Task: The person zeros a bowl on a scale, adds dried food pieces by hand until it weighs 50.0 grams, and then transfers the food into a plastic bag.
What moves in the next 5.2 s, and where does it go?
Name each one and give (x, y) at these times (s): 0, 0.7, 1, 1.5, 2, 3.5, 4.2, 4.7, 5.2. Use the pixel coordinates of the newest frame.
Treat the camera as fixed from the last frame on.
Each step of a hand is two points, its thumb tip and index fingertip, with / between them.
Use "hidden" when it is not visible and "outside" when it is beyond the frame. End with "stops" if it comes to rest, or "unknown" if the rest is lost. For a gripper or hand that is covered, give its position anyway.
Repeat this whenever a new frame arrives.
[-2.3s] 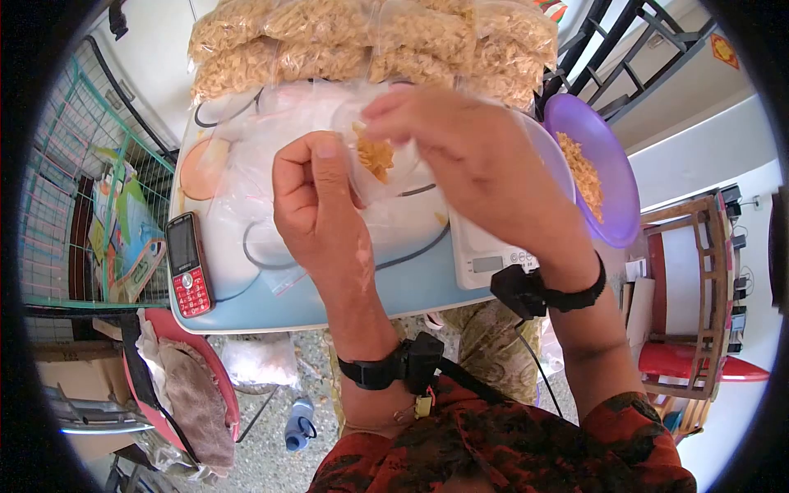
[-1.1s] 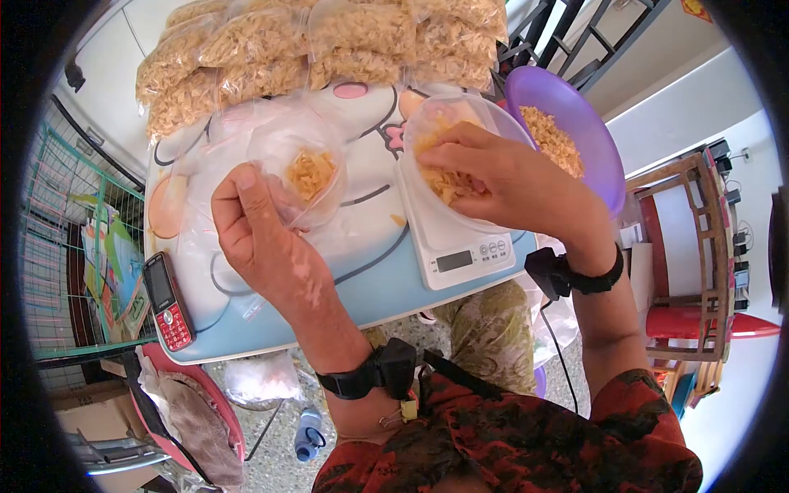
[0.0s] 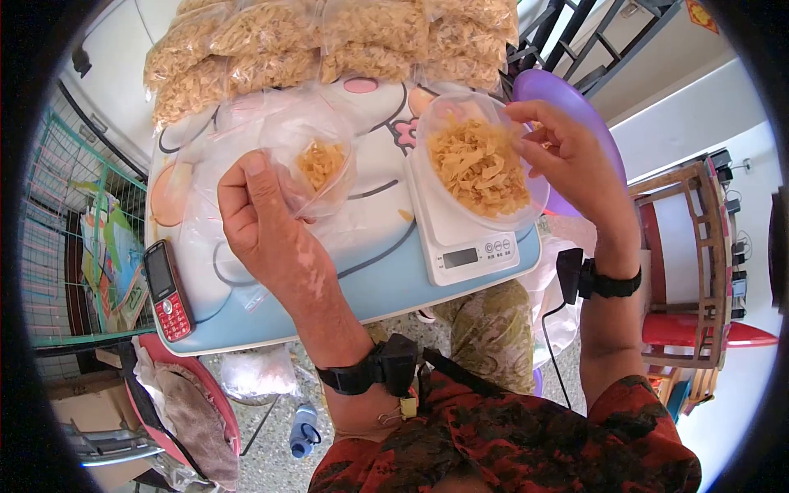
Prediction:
clear plastic zip bag: (314, 163) (313, 161) (312, 163) (312, 163) (316, 162) (322, 178) (315, 176) (307, 170) (312, 170)
handful of dried yellow food strips: hidden (507, 160) (530, 135) (530, 117) (532, 111) (323, 157) (307, 167) hidden hidden
left hand: (249, 160)/(262, 158) (249, 159)/(262, 158) (246, 162)/(260, 163) (248, 161)/(262, 159) (254, 157)/(264, 156) (274, 152)/(287, 157) (258, 155)/(275, 160) (252, 159)/(270, 160) (266, 156)/(284, 155)
right hand: (518, 147)/(515, 116) (493, 176)/(487, 139) (513, 146)/(513, 127) (548, 111)/(529, 101) (555, 106)/(529, 89) (334, 181)/(339, 144) (330, 156)/(327, 139) (348, 217)/(326, 199) (360, 208)/(342, 188)

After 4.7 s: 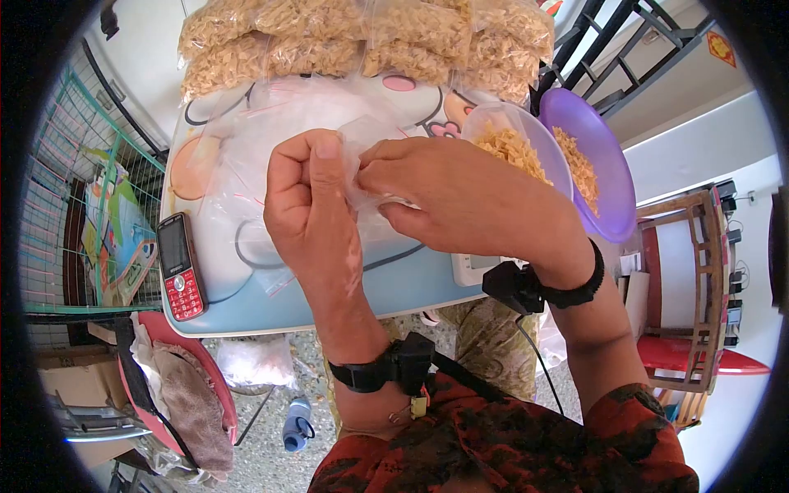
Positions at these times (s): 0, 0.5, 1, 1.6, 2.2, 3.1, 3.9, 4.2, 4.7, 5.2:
clear plastic zip bag: (367, 154) (377, 154) (369, 156) (371, 162) (398, 154) (382, 156) stops
handful of dried yellow food strips: hidden hidden hidden hidden hidden (540, 136) (519, 153) (548, 117) (555, 111) (432, 105)
left hand: (314, 134)/(328, 140) (334, 133)/(347, 135) (321, 131)/(332, 133) (309, 139)/(304, 145) (353, 126)/(348, 132) (333, 133)/(330, 138) (334, 130)/(330, 137) (332, 130)/(329, 137) (333, 131)/(330, 139) (341, 127)/(340, 137)
right hand: (398, 207)/(376, 187) (406, 200)/(392, 179) (409, 173)/(398, 162) (510, 163)/(502, 138) (529, 172)/(528, 131) (533, 151)/(529, 135) (517, 158)/(512, 138) (560, 126)/(551, 115) (573, 116)/(553, 100) (443, 121)/(426, 93)

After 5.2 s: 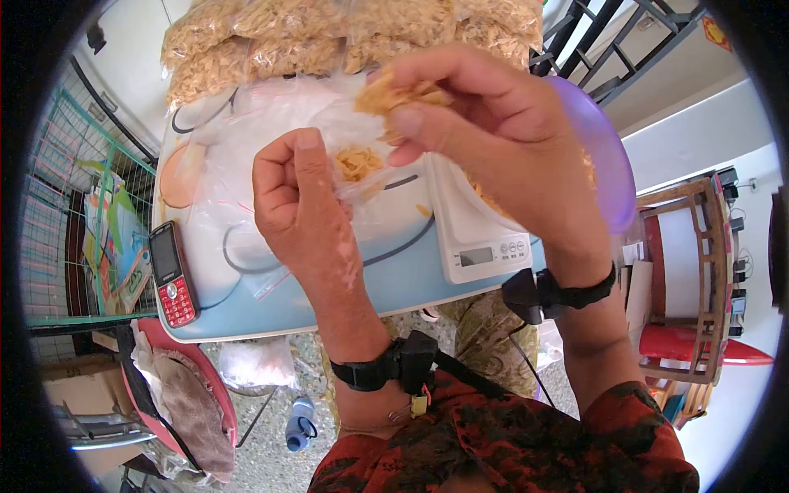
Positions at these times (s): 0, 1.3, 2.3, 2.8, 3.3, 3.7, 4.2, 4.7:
clear plastic zip bag: (357, 158) (330, 142) (327, 138) (332, 155) (353, 150) (349, 152) stops
left hand: (309, 129)/(311, 139) (289, 142)/(294, 146) (290, 139)/(293, 142) (270, 144)/(276, 148) (293, 133)/(299, 141) (288, 136)/(295, 144) (284, 135)/(290, 144) (282, 137)/(291, 145)
right hand: (406, 115)/(388, 86) (368, 192)/(347, 186) (362, 186)/(352, 178) (540, 168)/(537, 151) (513, 203)/(522, 176) (528, 182)/(524, 162) (516, 153)/(519, 138) (498, 184)/(507, 144)

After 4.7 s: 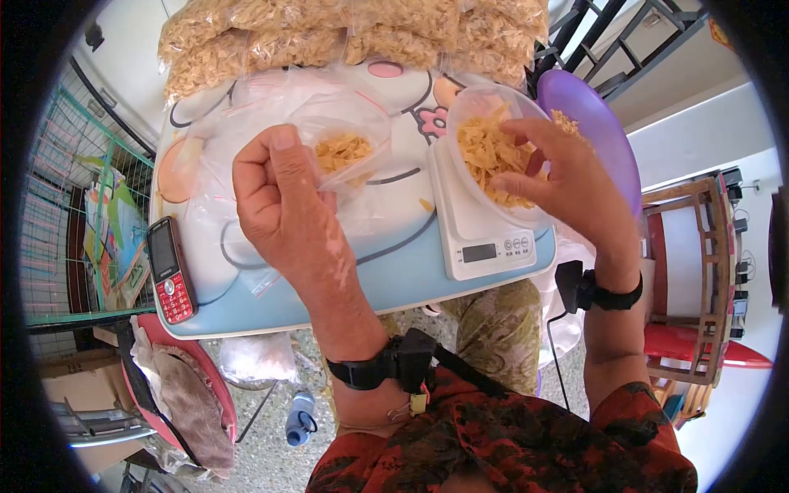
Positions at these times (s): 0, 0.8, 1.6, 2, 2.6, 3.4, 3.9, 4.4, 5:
clear plastic zip bag: (344, 144) (338, 146) (341, 144) (356, 142) (346, 163) (348, 170) (351, 172) (368, 176) (350, 179)
handful of dried yellow food strips: hidden (504, 153) (534, 126) (484, 96) (340, 131) (361, 159) (364, 162) (373, 169) (362, 155)
left hand: (277, 129)/(287, 137) (271, 130)/(282, 137) (276, 129)/(284, 137) (291, 126)/(297, 130) (295, 123)/(304, 131) (305, 125)/(313, 128) (312, 125)/(319, 129) (335, 128)/(341, 129) (310, 125)/(320, 131)
right hand: (504, 179)/(513, 138) (506, 159)/(504, 141) (550, 119)/(534, 104) (508, 94)/(490, 63) (357, 128)/(358, 118) (369, 174)/(373, 150) (377, 171)/(377, 149) (375, 151)/(383, 150) (349, 172)/(363, 166)

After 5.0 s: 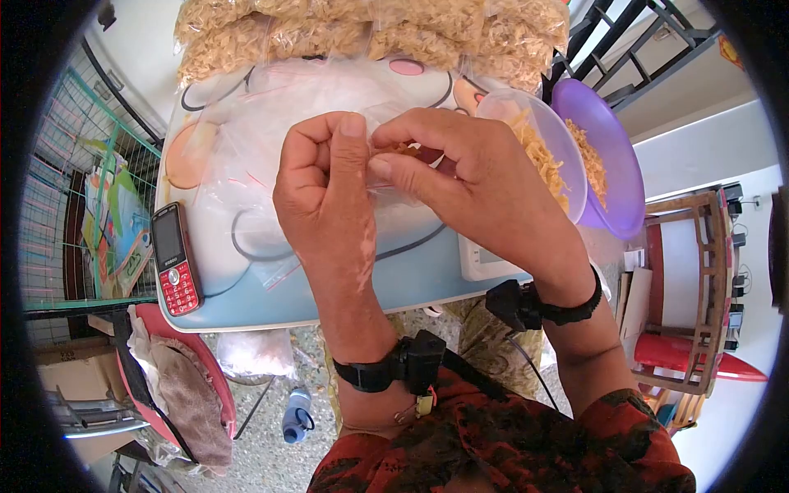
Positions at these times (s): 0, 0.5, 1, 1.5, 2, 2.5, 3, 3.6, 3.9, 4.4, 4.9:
clear plastic zip bag: (385, 173) (399, 169) (365, 151) (392, 158) (386, 160) (385, 147) (389, 147) (402, 145) (396, 145) (389, 145) (398, 146)
handful of dried yellow food strips: (401, 149) (401, 156) (363, 149) hidden hidden hidden hidden hidden hidden hidden hidden
left hand: (348, 113)/(355, 121) (370, 115)/(374, 121) (315, 117)/(327, 128) (358, 117)/(358, 120) (353, 119)/(355, 122) (338, 121)/(343, 123) (319, 122)/(325, 124) (334, 112)/(340, 119) (329, 113)/(332, 120) (321, 114)/(328, 116) (330, 113)/(337, 118)
right hand: (389, 165)/(398, 160) (407, 147)/(419, 138) (390, 188)/(399, 160) (395, 215)/(391, 183) (403, 212)/(395, 179) (412, 205)/(404, 185) (568, 179)/(568, 151) (516, 172)/(508, 127) (518, 172)/(512, 144) (543, 158)/(534, 123) (561, 162)/(557, 145)

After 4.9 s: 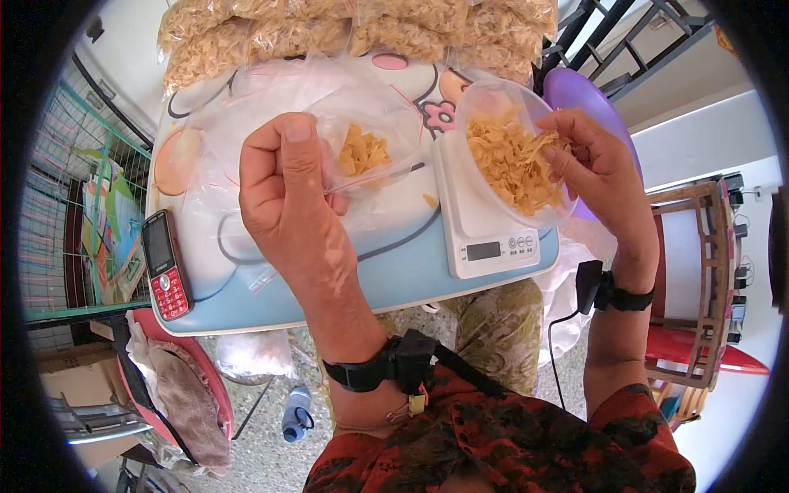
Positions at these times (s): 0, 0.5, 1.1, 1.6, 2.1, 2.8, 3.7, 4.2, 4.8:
handful of dried yellow food strips: hidden hidden hidden hidden (509, 163) (528, 140) (535, 134) (535, 126) (548, 105)
right hand: (549, 153)/(545, 135) (536, 185)/(527, 136) (531, 155)/(533, 144) (509, 179)/(502, 129) (504, 177)/(495, 142) (521, 151)/(517, 136) (533, 134)/(521, 121) (541, 115)/(527, 101) (572, 96)/(544, 76)

